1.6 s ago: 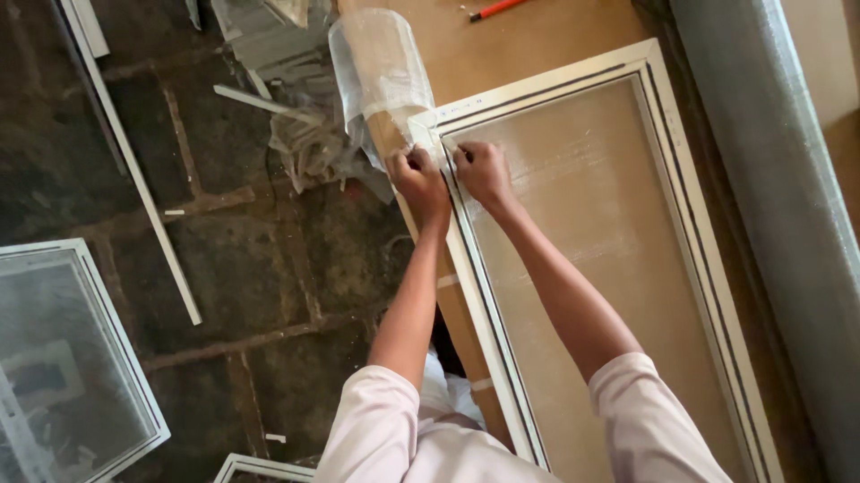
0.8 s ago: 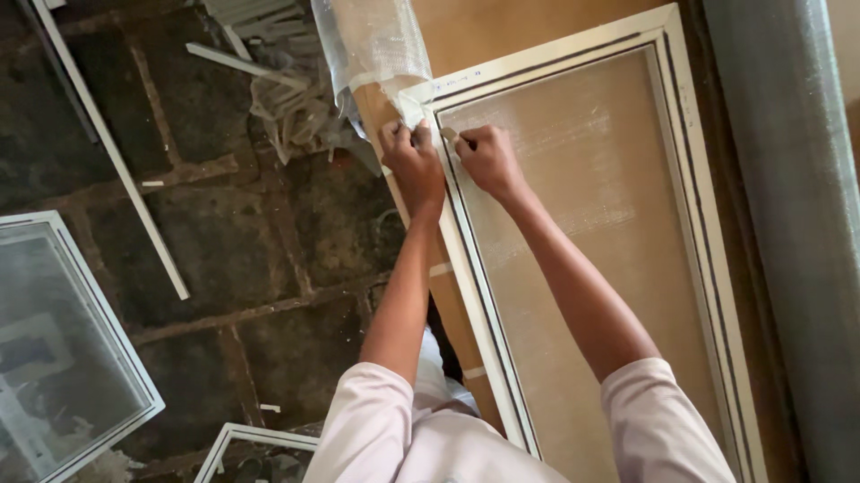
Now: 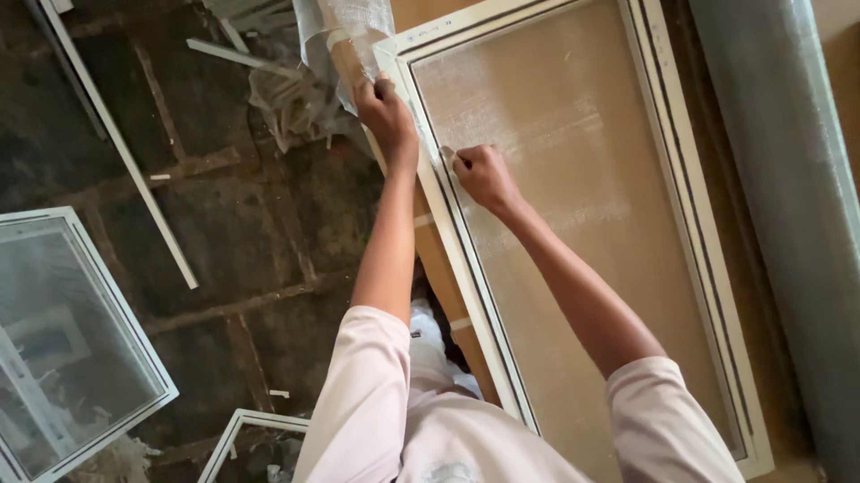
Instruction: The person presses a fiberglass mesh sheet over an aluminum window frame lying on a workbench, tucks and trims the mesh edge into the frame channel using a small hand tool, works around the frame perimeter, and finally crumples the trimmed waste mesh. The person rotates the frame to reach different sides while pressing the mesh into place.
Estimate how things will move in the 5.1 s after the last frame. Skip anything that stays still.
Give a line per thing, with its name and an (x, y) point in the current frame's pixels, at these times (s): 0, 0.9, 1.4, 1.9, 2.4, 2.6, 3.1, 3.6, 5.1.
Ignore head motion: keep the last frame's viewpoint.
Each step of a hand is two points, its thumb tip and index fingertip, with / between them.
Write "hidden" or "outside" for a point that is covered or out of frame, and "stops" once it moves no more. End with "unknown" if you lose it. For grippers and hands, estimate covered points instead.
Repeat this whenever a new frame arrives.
small knife with pale handle: (453, 157) (448, 146) (450, 153) (460, 184) (480, 236) (490, 264) (450, 334) (479, 204) (473, 333)
translucent mesh offcut strip: (349, 34) (323, 95) (320, 134) (321, 140) (325, 143) (327, 145) (366, 211) (341, 191) (380, 202)
left hand: (377, 58)/(380, 70) (422, 135)/(411, 139) (417, 136)/(408, 140) (410, 135)/(399, 134) (404, 130)/(395, 129) (404, 127)/(395, 125) (408, 178)/(402, 175) (434, 179)/(415, 184) (427, 192)/(422, 186)
right hand: (452, 156)/(458, 163) (448, 144)/(447, 147) (452, 153)/(457, 161) (464, 186)/(470, 188) (482, 238)/(484, 240) (492, 261)/(496, 264) (456, 342)/(457, 339) (475, 201)/(478, 190) (471, 339)/(473, 338)

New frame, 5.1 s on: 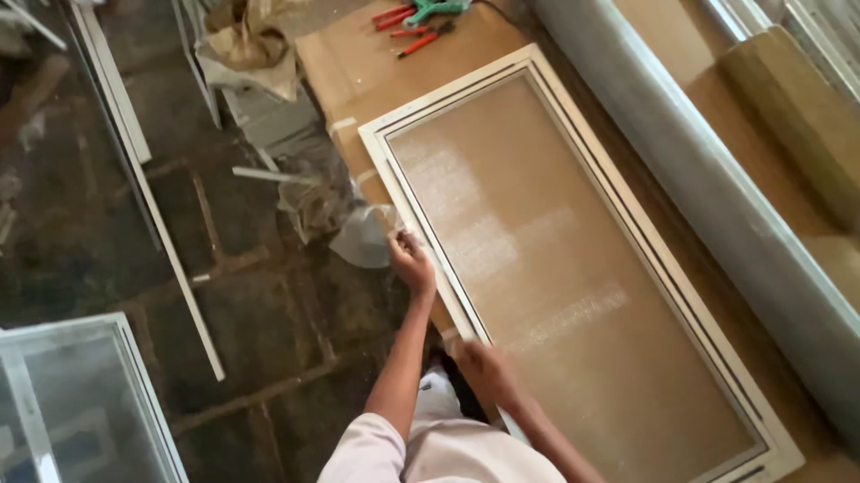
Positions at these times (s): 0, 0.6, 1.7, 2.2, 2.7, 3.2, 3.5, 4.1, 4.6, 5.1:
small knife with pale handle: (460, 343) (537, 353) (465, 281) (466, 285) (473, 298) (484, 319) (500, 342) (498, 323) (485, 322) (485, 324)
translucent mesh offcut strip: (368, 233) (384, 300) (390, 284) (392, 276) (387, 282) (393, 283) (392, 286) (392, 301) (419, 307) (417, 314)
left hand: (402, 221)/(399, 220) (439, 261)/(436, 269) (439, 264)/(433, 275) (437, 265)/(432, 278) (433, 263)/(427, 275) (432, 262)/(426, 273) (433, 263)/(426, 276) (403, 313)/(410, 318) (473, 324)/(462, 332) (467, 326)/(461, 328)
right hand: (459, 349)/(460, 350) (537, 354)/(534, 347) (469, 279)/(465, 270) (469, 286)/(465, 277) (479, 298)/(473, 288) (491, 322)/(486, 312) (512, 350)/(505, 340) (506, 330)/(501, 314) (495, 332)/(487, 317) (493, 331)/(489, 321)

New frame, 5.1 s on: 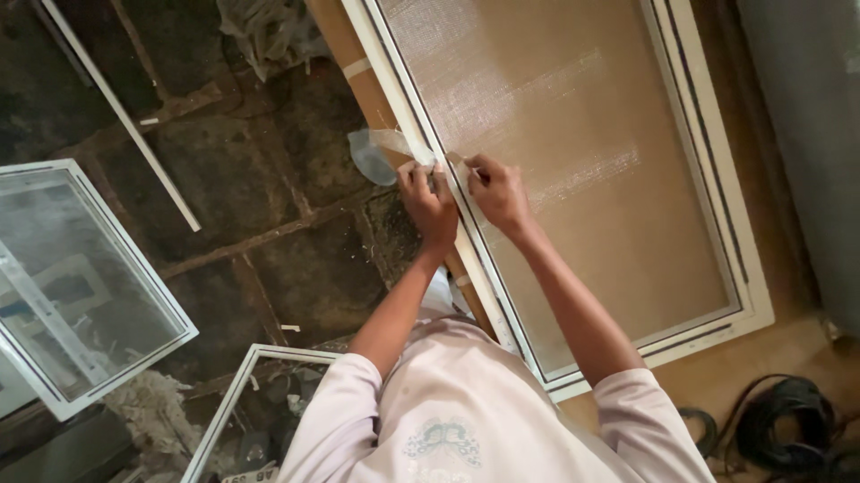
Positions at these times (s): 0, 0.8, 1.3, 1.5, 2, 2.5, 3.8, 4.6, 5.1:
small knife with pale handle: (462, 165) (464, 176) (482, 217) (498, 250) (456, 315) (459, 306) (537, 308) (543, 304) (549, 304)
translucent mesh offcut strip: (378, 149) (375, 153) (378, 155) (381, 157) (411, 201) (420, 226) (451, 241) stops
left hand: (439, 165)/(432, 167) (436, 164)/(432, 170) (429, 170)/(427, 177) (428, 172)/(426, 178) (433, 223)/(428, 212) (419, 202)/(403, 189) (426, 136)/(419, 135) (454, 171)/(445, 170) (457, 178)/(449, 178)
right hand: (471, 173)/(467, 161) (476, 185)/(471, 175) (493, 226)/(488, 215) (505, 258)/(499, 248) (464, 326)/(459, 307) (470, 320)/(464, 302) (540, 317)/(542, 300) (546, 315)/(548, 298) (552, 315)/(555, 297)

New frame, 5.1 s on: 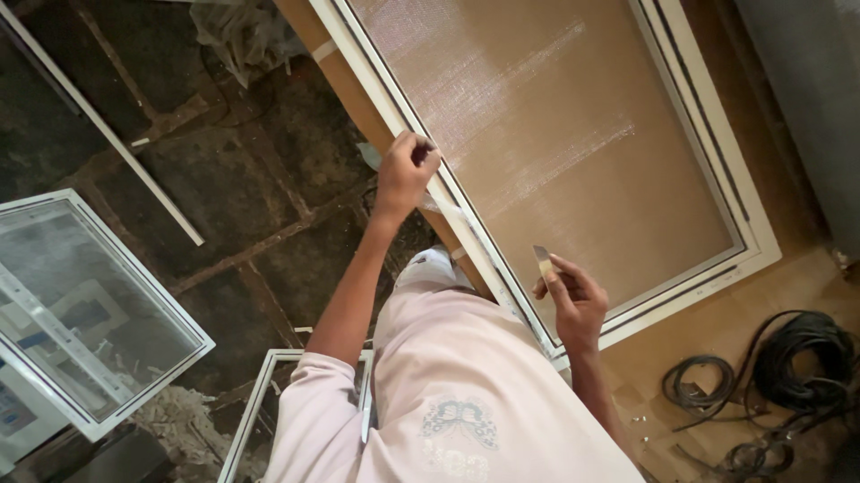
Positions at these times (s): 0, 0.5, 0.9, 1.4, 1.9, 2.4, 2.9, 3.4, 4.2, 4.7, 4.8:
small knife with pale handle: (546, 266) (508, 219) (468, 195) (468, 197) (469, 199) (486, 200) (558, 234) (488, 253) (660, 337) (594, 338) (584, 346)
translucent mesh offcut strip: (433, 203) (448, 212) (448, 210) (448, 208) (449, 211) (428, 206) (416, 199) (416, 199) (416, 199) (409, 194) (409, 193)
left hand: (439, 149)/(431, 151) (448, 175)/(450, 181) (440, 168)/(443, 175) (441, 167)/(442, 175) (443, 166)/(444, 173) (419, 153)/(421, 160) (335, 134)/(346, 127) (346, 158)/(336, 152) (440, 227)/(436, 218) (464, 209)/(463, 225) (475, 193)/(473, 215)
right hand: (550, 276)/(551, 258) (512, 231)/(511, 219) (474, 204)/(475, 194) (473, 206)/(473, 200) (472, 206)/(475, 206) (489, 207)/(488, 202) (557, 243)/(556, 234) (493, 267)/(489, 252) (656, 345)/(651, 335) (600, 343)/(598, 334) (593, 353)/(594, 346)

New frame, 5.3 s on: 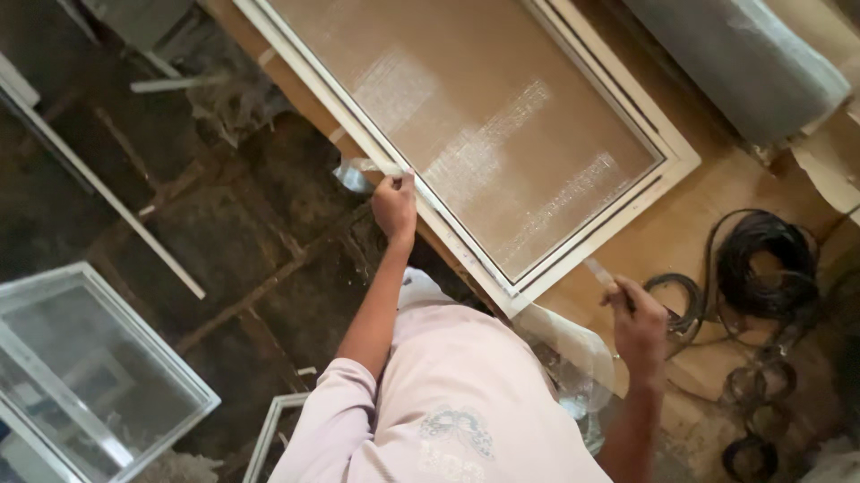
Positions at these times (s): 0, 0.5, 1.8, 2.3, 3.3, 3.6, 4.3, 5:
small knife with pale handle: (603, 276) (435, 175) (437, 195) (500, 262) (530, 304) (530, 306) (545, 272) (441, 194)
translucent mesh offcut strip: (360, 170) (356, 170) (365, 177) (362, 176) (363, 176) (364, 178) (373, 193) (370, 188)
left hand: (409, 166)/(404, 180) (397, 163)/(395, 171) (398, 176)/(394, 179) (395, 180)/(392, 182) (391, 179)/(389, 181) (388, 182)/(382, 181) (394, 205)/(392, 203) (415, 195)/(407, 198)
right hand: (610, 287)/(613, 276) (442, 177)/(439, 176) (447, 201)/(449, 205) (504, 264)/(506, 269) (539, 316)/(548, 320) (545, 319)/(548, 320) (545, 274)/(546, 271) (442, 192)/(443, 190)

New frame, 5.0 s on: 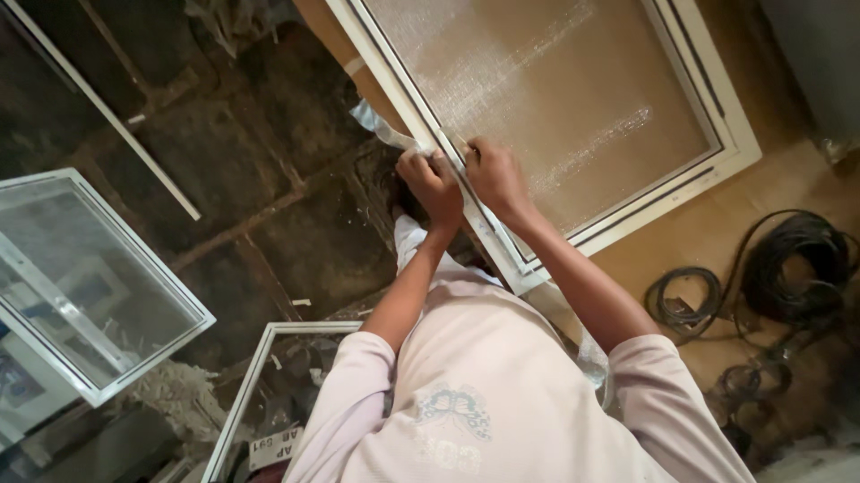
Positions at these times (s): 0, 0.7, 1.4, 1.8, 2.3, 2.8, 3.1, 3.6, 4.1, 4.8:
small knife with pale handle: (465, 148) (468, 160) (519, 242) (533, 266) (532, 270) (537, 279) (549, 278) (559, 249) (562, 274) (553, 283)
translucent mesh offcut strip: (387, 131) (393, 140) (400, 151) (396, 151) (398, 150) (397, 150) (397, 147) (393, 233) (350, 273) (387, 233)
left hand: (437, 146)/(427, 147) (433, 154)/(429, 155) (426, 157)/(419, 157) (423, 156)/(415, 154) (423, 158)/(419, 157) (424, 156)/(419, 156) (425, 152)/(414, 155) (415, 243)/(419, 245) (319, 250)/(332, 254) (369, 205)/(370, 198)
right hand: (467, 145)/(467, 143) (477, 168)/(475, 164) (528, 252)/(525, 252) (541, 277)/(548, 281) (542, 285)/(547, 289) (546, 296)/(550, 297) (561, 288)/(559, 279) (568, 257)/(565, 250) (566, 281)/(570, 275) (558, 289)/(556, 282)

